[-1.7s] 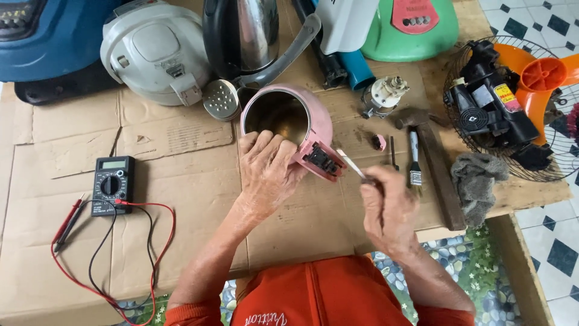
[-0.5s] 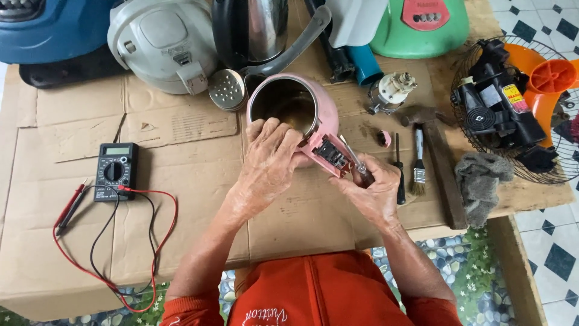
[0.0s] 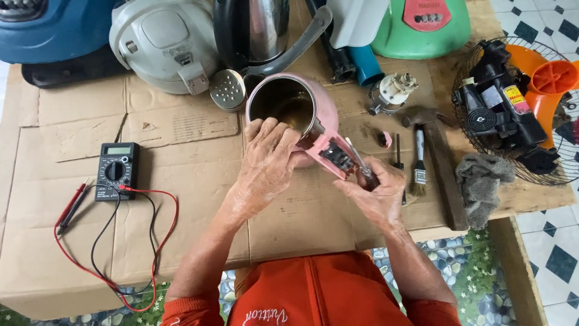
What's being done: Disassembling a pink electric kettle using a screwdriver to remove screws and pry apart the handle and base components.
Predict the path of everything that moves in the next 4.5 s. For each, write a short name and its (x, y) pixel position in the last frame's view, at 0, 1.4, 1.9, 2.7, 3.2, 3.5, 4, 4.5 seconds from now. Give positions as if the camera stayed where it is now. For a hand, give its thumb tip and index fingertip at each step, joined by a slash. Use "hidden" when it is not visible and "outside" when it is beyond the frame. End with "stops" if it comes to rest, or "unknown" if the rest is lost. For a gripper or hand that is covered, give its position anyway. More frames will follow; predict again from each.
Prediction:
pink electric kettle body: (292, 114) (292, 117) (291, 119) (291, 119) (282, 121) stops
pink kettle handle with black switch: (336, 156) (338, 160) (334, 163) (332, 166) (329, 166) (324, 168) (319, 168) (317, 174)
clear-handled screwdriver: (364, 167) (362, 173) (359, 177) (356, 178) (352, 178) (350, 179) stops
left hand: (312, 152)/(299, 142) (304, 143)/(298, 146) (306, 152)/(293, 151) (299, 148)/(293, 152) (293, 150)/(287, 155) (292, 155)/(289, 154) (291, 155)/(293, 151) (289, 161)/(291, 158)
right hand: (332, 183)/(351, 174) (334, 184)/(351, 171) (333, 189)/(350, 173) (329, 192)/(346, 176) (327, 190)/(344, 177) (324, 191)/(341, 176) (323, 189)/(337, 173) (324, 194)/(333, 166)

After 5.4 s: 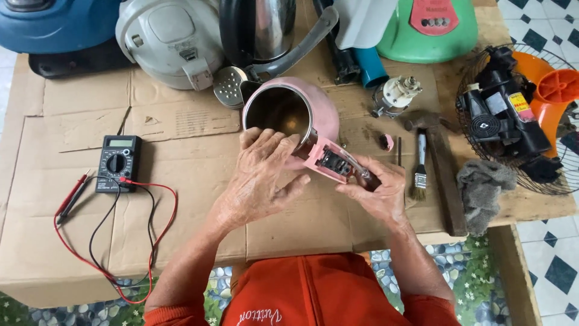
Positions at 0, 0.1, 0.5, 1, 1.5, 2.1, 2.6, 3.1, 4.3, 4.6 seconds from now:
pink electric kettle body: (291, 118) (292, 115) (300, 109) (307, 108) stops
pink kettle handle with black switch: (332, 162) (337, 161) (355, 164) (342, 169) (329, 178) (330, 182) (330, 181) (320, 173) (356, 171) (374, 165)
clear-handled screwdriver: (362, 171) (366, 170) (385, 166) (372, 174) (360, 179) (364, 191) (357, 190) (384, 175) (393, 205) (405, 205)
left hand: (308, 179)/(305, 145) (310, 171)/(307, 138) (314, 136)/(317, 114) (324, 136)/(327, 110) (328, 197)/(318, 151) (333, 196)/(329, 158) (333, 199)/(330, 159) (326, 190)/(325, 152) (352, 174)/(355, 151) (382, 178)/(385, 144)
right hand: (337, 188)/(347, 161) (343, 186)/(351, 159) (359, 185)/(367, 157) (349, 192)/(358, 166) (338, 198)/(342, 171) (345, 196)/(348, 181) (345, 188)/(350, 178) (385, 177)/(380, 162) (389, 209)/(393, 200) (405, 210)/(407, 202)

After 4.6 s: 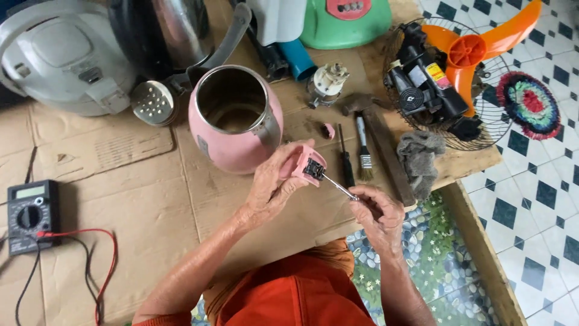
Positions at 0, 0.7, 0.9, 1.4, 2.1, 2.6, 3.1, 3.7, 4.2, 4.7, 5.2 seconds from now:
pink kettle handle with black switch: (310, 167) (321, 145) (320, 145) (323, 146) (323, 146) (317, 149) (314, 146) (316, 141) (312, 146) (307, 142) (301, 161)
clear-handled screwdriver: (352, 196) (357, 190) (356, 190) (355, 188) (362, 177) (357, 177) (358, 164) (349, 160) (360, 160) (355, 161) (360, 171)
left hand: (320, 179)/(316, 144) (311, 126)/(330, 128) (310, 124)/(328, 129) (317, 128)/(334, 133) (314, 127)/(328, 129) (308, 130)/(321, 128) (304, 133)/(317, 124) (307, 122)/(320, 120) (304, 132)/(319, 126) (296, 128)/(314, 122) (286, 147)/(311, 131)
right hand: (353, 201)/(353, 193) (359, 194)/(359, 188) (358, 195)/(358, 188) (358, 193)/(355, 185) (369, 181)/(369, 169) (370, 176)/(365, 168) (361, 160)/(369, 176) (367, 163)/(357, 155) (361, 161)/(373, 167) (361, 162)/(357, 151) (366, 177)/(370, 178)

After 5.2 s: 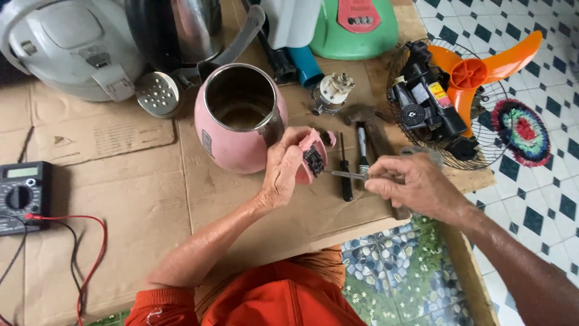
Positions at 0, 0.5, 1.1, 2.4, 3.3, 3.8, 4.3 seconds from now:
pink electric kettle body: (241, 118) (241, 118) (241, 118) (241, 118) (241, 118) (202, 107) (203, 105)
pink kettle handle with black switch: (312, 158) (309, 164) (291, 173) (221, 191) (341, 130) (289, 115) (294, 124)
clear-handled screwdriver: (364, 177) (365, 188) (340, 196) (270, 199) (373, 161) (330, 137) (336, 147)
left hand: (300, 143)/(324, 131) (292, 148)/(315, 143) (281, 159)/(299, 155) (207, 181)/(224, 172) (333, 112)/(343, 120) (281, 93)/(296, 101) (284, 99)/(299, 113)
right hand: (370, 182)/(373, 184) (377, 193)/(368, 192) (345, 202)/(341, 197) (284, 202)/(269, 187) (378, 168)/(376, 179) (331, 140)/(334, 158) (340, 148)/(339, 165)

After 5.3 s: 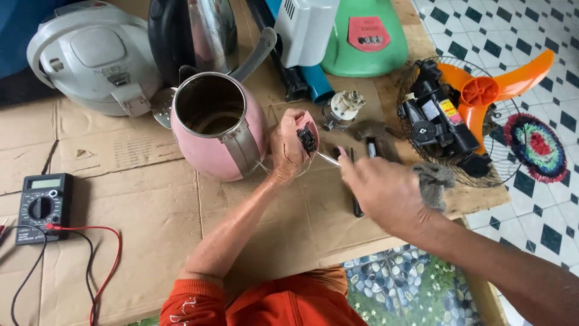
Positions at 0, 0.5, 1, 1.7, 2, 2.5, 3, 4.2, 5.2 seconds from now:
pink kettle handle with black switch: (307, 138) (314, 140) (313, 141) (308, 146) (301, 143) (300, 143) (296, 140) (299, 149) (300, 150)
clear-handled screwdriver: (340, 164) (340, 165) (350, 166) (345, 174) (338, 165) (341, 174) (332, 162) (342, 176) (337, 172)
left hand: (290, 117)/(311, 122) (299, 122)/(318, 119) (299, 124)/(317, 124) (295, 127)/(312, 128) (284, 124)/(303, 128) (281, 124)/(304, 125) (279, 123)/(301, 128) (280, 129)/(302, 134) (284, 132)/(305, 136)
right hand: (350, 164)/(343, 150) (360, 171)/(354, 157) (353, 172)/(357, 183) (349, 176)/(336, 185) (353, 164)/(350, 151) (347, 172)/(333, 175) (348, 157)/(336, 147) (345, 179)/(343, 177) (343, 180)/(351, 177)

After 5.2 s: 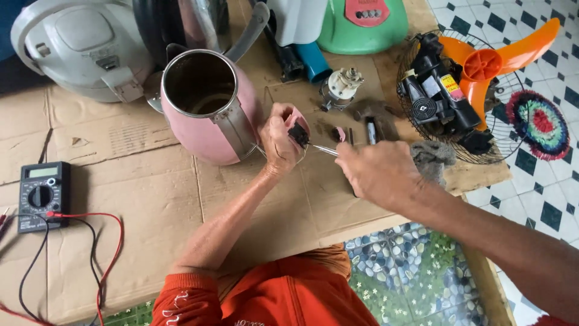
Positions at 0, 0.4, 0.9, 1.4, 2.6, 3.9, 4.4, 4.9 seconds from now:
pink kettle handle with black switch: (298, 132) (297, 132) (301, 134) (294, 136) (289, 136) (300, 144) (273, 151) (267, 157)
clear-handled screwdriver: (337, 154) (336, 154) (329, 155) (335, 163) (330, 163) (344, 176) (306, 177) (318, 172)
left hand: (280, 113)/(303, 117) (280, 114)/(303, 119) (268, 113)/(294, 116) (275, 124)/(298, 121) (263, 121)/(295, 116) (280, 124)/(306, 122) (249, 138)/(272, 131) (245, 141)/(266, 136)
right hand: (343, 162)/(352, 159) (343, 163)/(348, 158) (335, 160)/(336, 151) (339, 164)/(333, 179) (338, 170)/(334, 152) (345, 183)/(343, 173) (331, 177)/(312, 165) (318, 173)/(319, 174)

